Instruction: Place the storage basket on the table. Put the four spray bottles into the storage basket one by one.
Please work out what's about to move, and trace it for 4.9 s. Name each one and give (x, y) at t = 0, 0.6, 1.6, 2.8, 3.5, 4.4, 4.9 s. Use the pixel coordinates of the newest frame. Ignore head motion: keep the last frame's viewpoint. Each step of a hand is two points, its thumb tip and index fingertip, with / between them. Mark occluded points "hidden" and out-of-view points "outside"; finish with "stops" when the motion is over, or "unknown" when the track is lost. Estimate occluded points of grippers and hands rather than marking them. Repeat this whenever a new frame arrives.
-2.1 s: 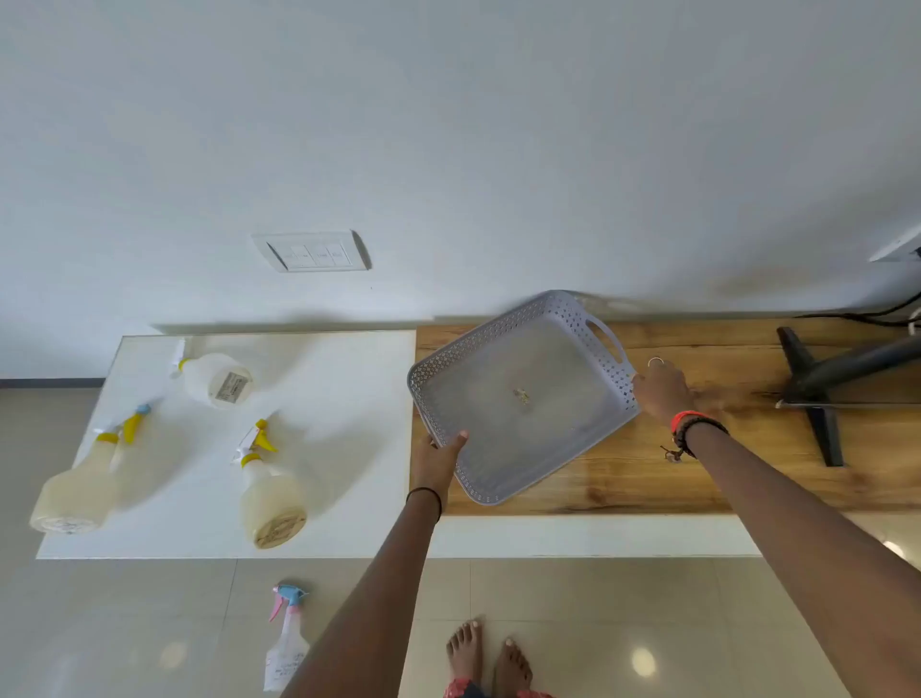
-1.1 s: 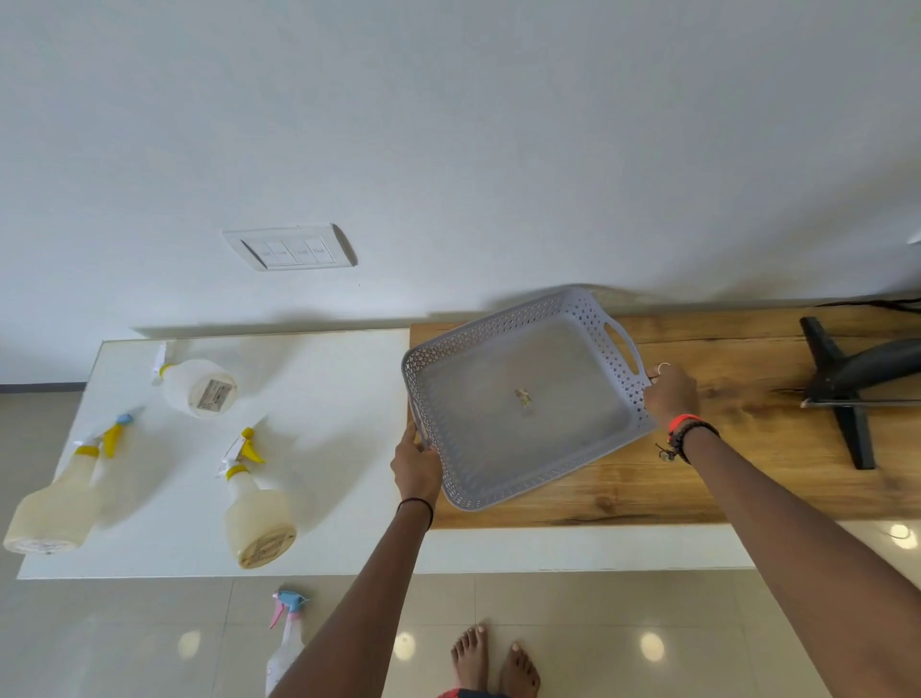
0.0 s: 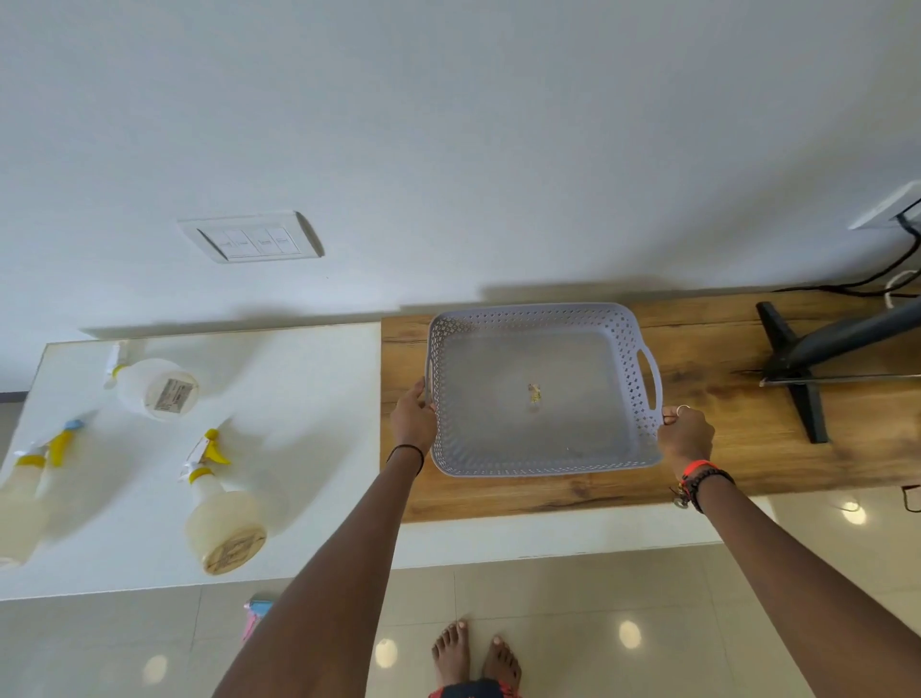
spray bottle with yellow trigger and yellow nozzle: (220, 514) (220, 514) (220, 514) (347, 415) (488, 359) (478, 356) (481, 355)
left hand: (428, 412)/(422, 378) (350, 436)/(346, 418) (178, 504)/(183, 529) (331, 442)/(324, 393) (475, 393)/(468, 345) (471, 371)/(465, 331) (373, 380)/(372, 363)
right hand: (673, 433)/(668, 417) (593, 406)/(604, 389) (244, 490)/(288, 481) (355, 447)/(369, 415) (477, 397)/(509, 350) (492, 375)/(511, 350) (480, 412)/(494, 412)

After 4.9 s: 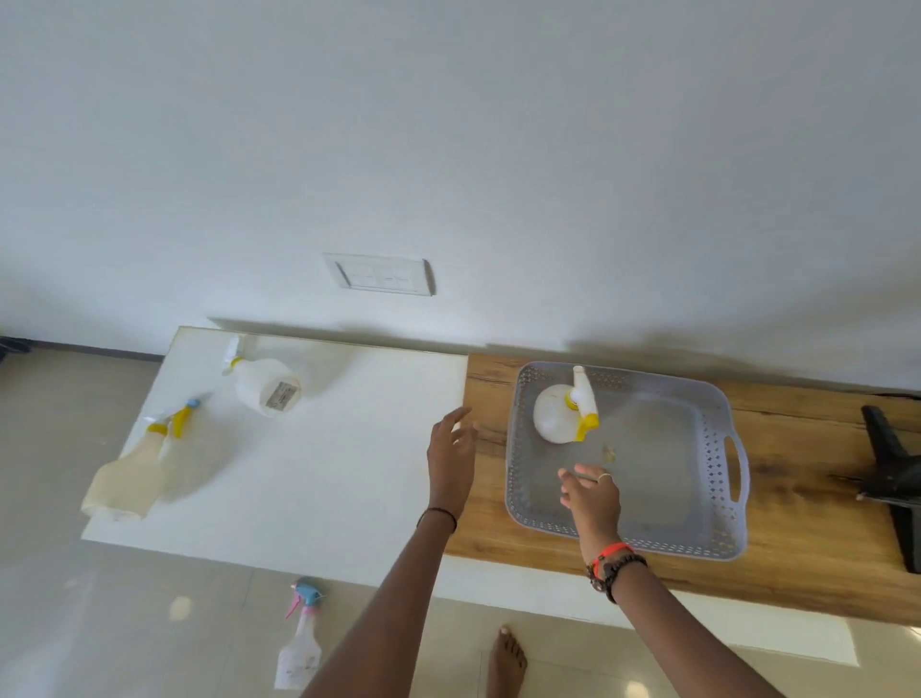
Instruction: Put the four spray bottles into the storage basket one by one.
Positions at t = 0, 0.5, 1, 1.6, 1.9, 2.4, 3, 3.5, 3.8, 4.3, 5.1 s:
spray bottle with yellow trigger and blue nozzle: (134, 475) (134, 475) (134, 475) (170, 463) (234, 449) (471, 482) (661, 479) (657, 430) stops
left hand: (472, 426)/(471, 408) (178, 498)/(183, 484) (97, 467)/(84, 474) (153, 471)/(162, 475) (206, 473)/(227, 452) (440, 529)/(446, 461) (657, 521)/(629, 454) (655, 464)/(631, 407) (649, 463)/(626, 406) (623, 471)/(613, 437) (256, 462)/(271, 463)
right hand: (564, 473)/(574, 473) (351, 473)/(372, 473) (163, 472)/(196, 473) (173, 465)/(199, 462) (234, 464)/(265, 442) (453, 539)/(490, 475) (647, 523)/(683, 468) (647, 461)/(684, 422) (643, 460)/(678, 423) (652, 483)/(696, 460) (371, 431)/(373, 435)

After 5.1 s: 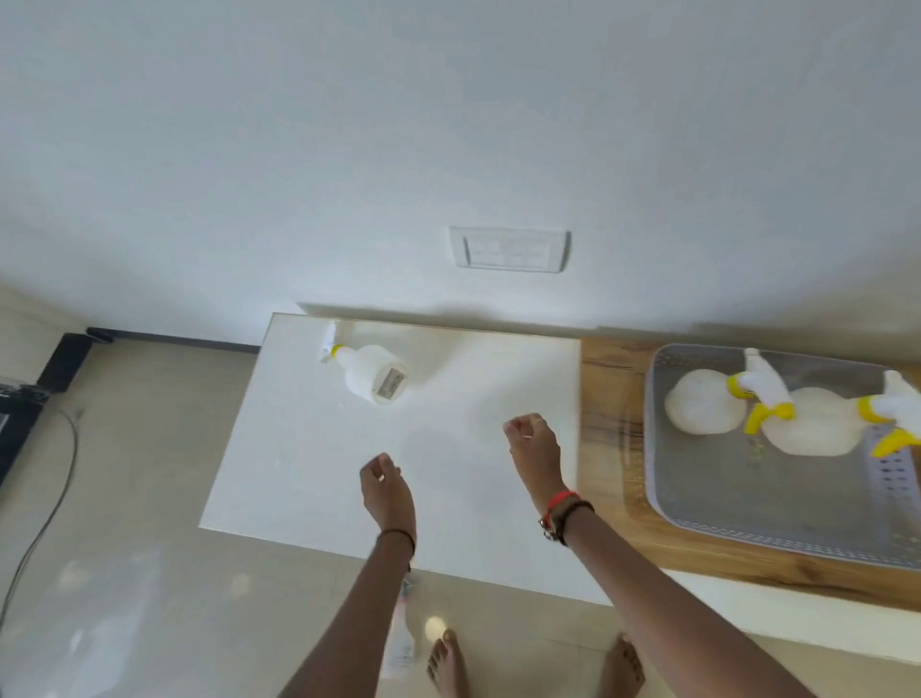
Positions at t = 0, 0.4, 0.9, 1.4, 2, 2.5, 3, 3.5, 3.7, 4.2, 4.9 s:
spray bottle with white trigger and yellow collar: (367, 370) (367, 370) (382, 389) (455, 431) (715, 507) (774, 489) (740, 478) (728, 482) (725, 484) stops
left hand: (380, 454)/(393, 455) (351, 363)/(363, 391) (384, 391)/(390, 398) (462, 471)/(436, 435) (715, 570)/(684, 489) (794, 547)/(741, 467) (747, 521)/(719, 451) (726, 519)/(706, 450) (720, 518)/(705, 450) (713, 513)/(697, 445) (493, 635)/(496, 619)
right hand: (502, 422)/(504, 426) (393, 363)/(411, 352) (403, 392)/(409, 387) (482, 446)/(491, 433) (736, 580)/(724, 489) (774, 551)/(810, 488) (746, 520)/(767, 468) (735, 520)/(759, 470) (734, 518)/(759, 472) (744, 520)/(767, 475) (640, 654)/(645, 624)

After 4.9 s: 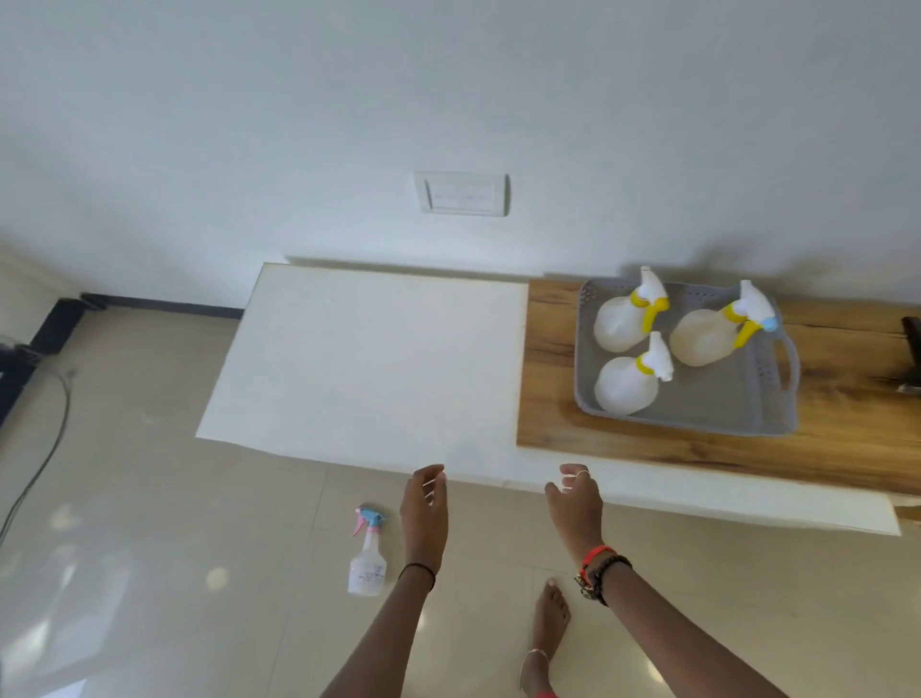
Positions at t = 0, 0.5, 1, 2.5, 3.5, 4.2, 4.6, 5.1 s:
spray bottle with pink and blue head: (368, 561) (368, 561) (368, 561) (361, 569) (370, 554) (613, 507) (748, 448) (750, 396)
left hand: (440, 476)/(444, 470) (294, 562)/(299, 563) (339, 568)/(332, 565) (370, 587)/(363, 583) (375, 611)/(365, 552) (587, 565)/(574, 485) (731, 504)/(706, 432) (737, 435)/(710, 371)
right hand: (553, 489)/(560, 474) (389, 567)/(408, 557) (367, 563)/(371, 572) (370, 580)/(373, 568) (396, 560)/(403, 560) (649, 499)/(623, 509) (785, 448)/(757, 450) (777, 381)/(758, 377)

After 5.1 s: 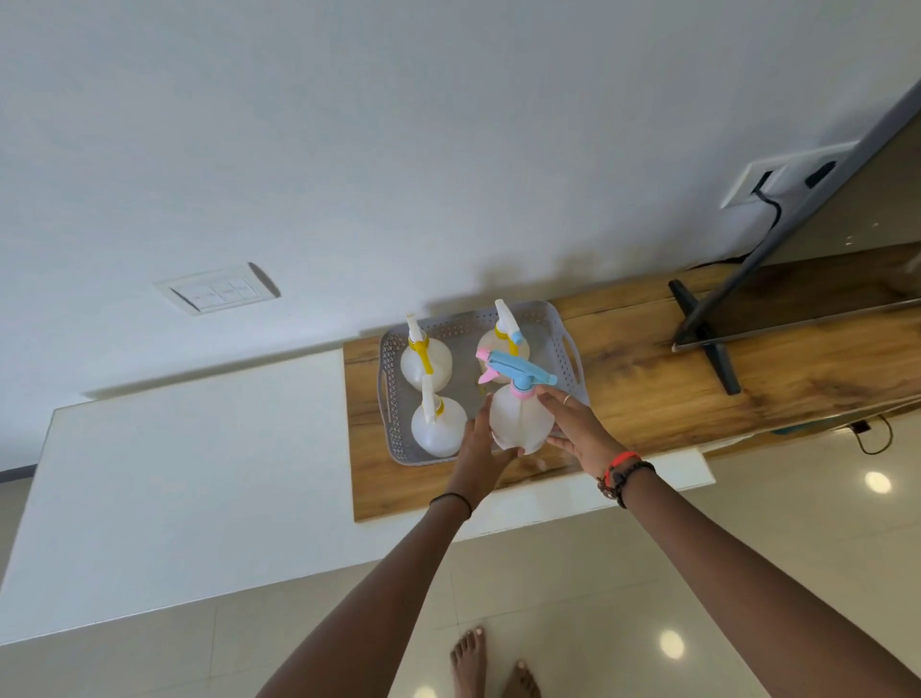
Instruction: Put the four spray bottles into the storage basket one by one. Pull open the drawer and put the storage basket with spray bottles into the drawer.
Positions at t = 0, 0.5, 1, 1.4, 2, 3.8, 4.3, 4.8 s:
left hand: (520, 454)/(487, 397) (520, 438)/(493, 397) (520, 438)/(491, 403) (518, 436)/(493, 405) (497, 451)/(485, 427) (417, 567)/(380, 556) (416, 575)/(373, 561) (396, 583)/(368, 561)
right hand: (538, 391)/(531, 388) (527, 385)/(524, 382) (524, 388)/(515, 386) (527, 387)/(518, 387) (563, 404)/(559, 403) (682, 508)/(681, 484) (683, 510)/(685, 495) (681, 512)/(690, 482)

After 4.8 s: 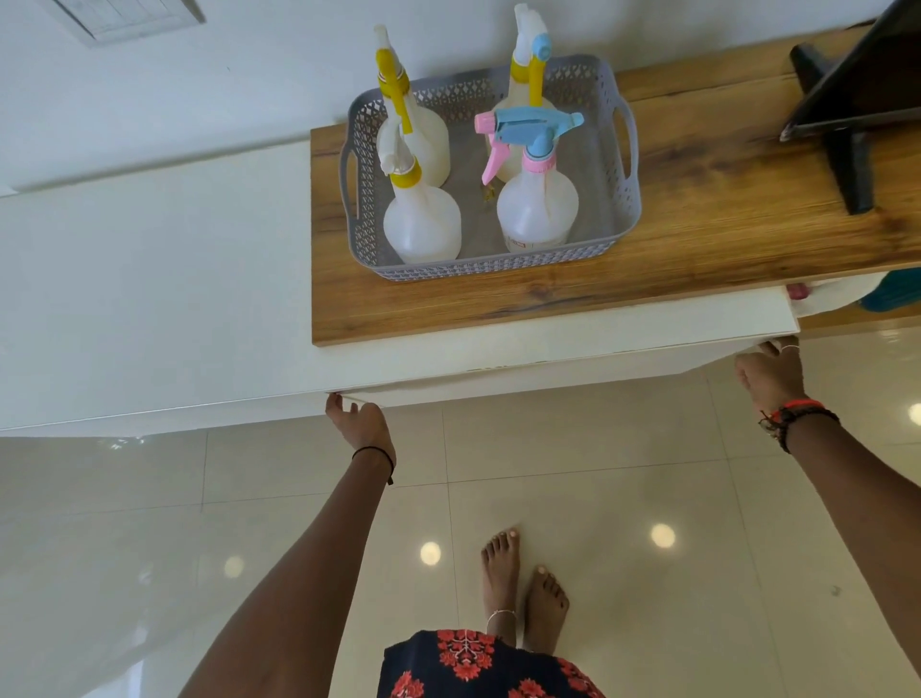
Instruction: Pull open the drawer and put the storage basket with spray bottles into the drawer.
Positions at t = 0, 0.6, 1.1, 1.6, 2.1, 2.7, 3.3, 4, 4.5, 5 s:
white drawer: (561, 370) (561, 370) (561, 370) (561, 370) (556, 373) (560, 404) (557, 434) (549, 434) (552, 470) (560, 508)
left hand: (365, 420)/(336, 396) (370, 426)/(356, 401) (378, 396)/(392, 389) (394, 403)/(435, 407) (390, 399)/(429, 385) (414, 430)/(435, 418) (436, 499)/(450, 484) (494, 476)/(495, 466) (502, 518)/(499, 509) (510, 582)/(506, 567)
right hand: (736, 370)/(754, 337) (695, 371)/(684, 374) (618, 367)/(611, 362) (642, 371)/(607, 394) (638, 371)/(600, 382) (636, 405)/(610, 404) (643, 471)/(629, 458) (577, 465)/(582, 457) (590, 507)/(590, 502) (608, 573)/(602, 571)

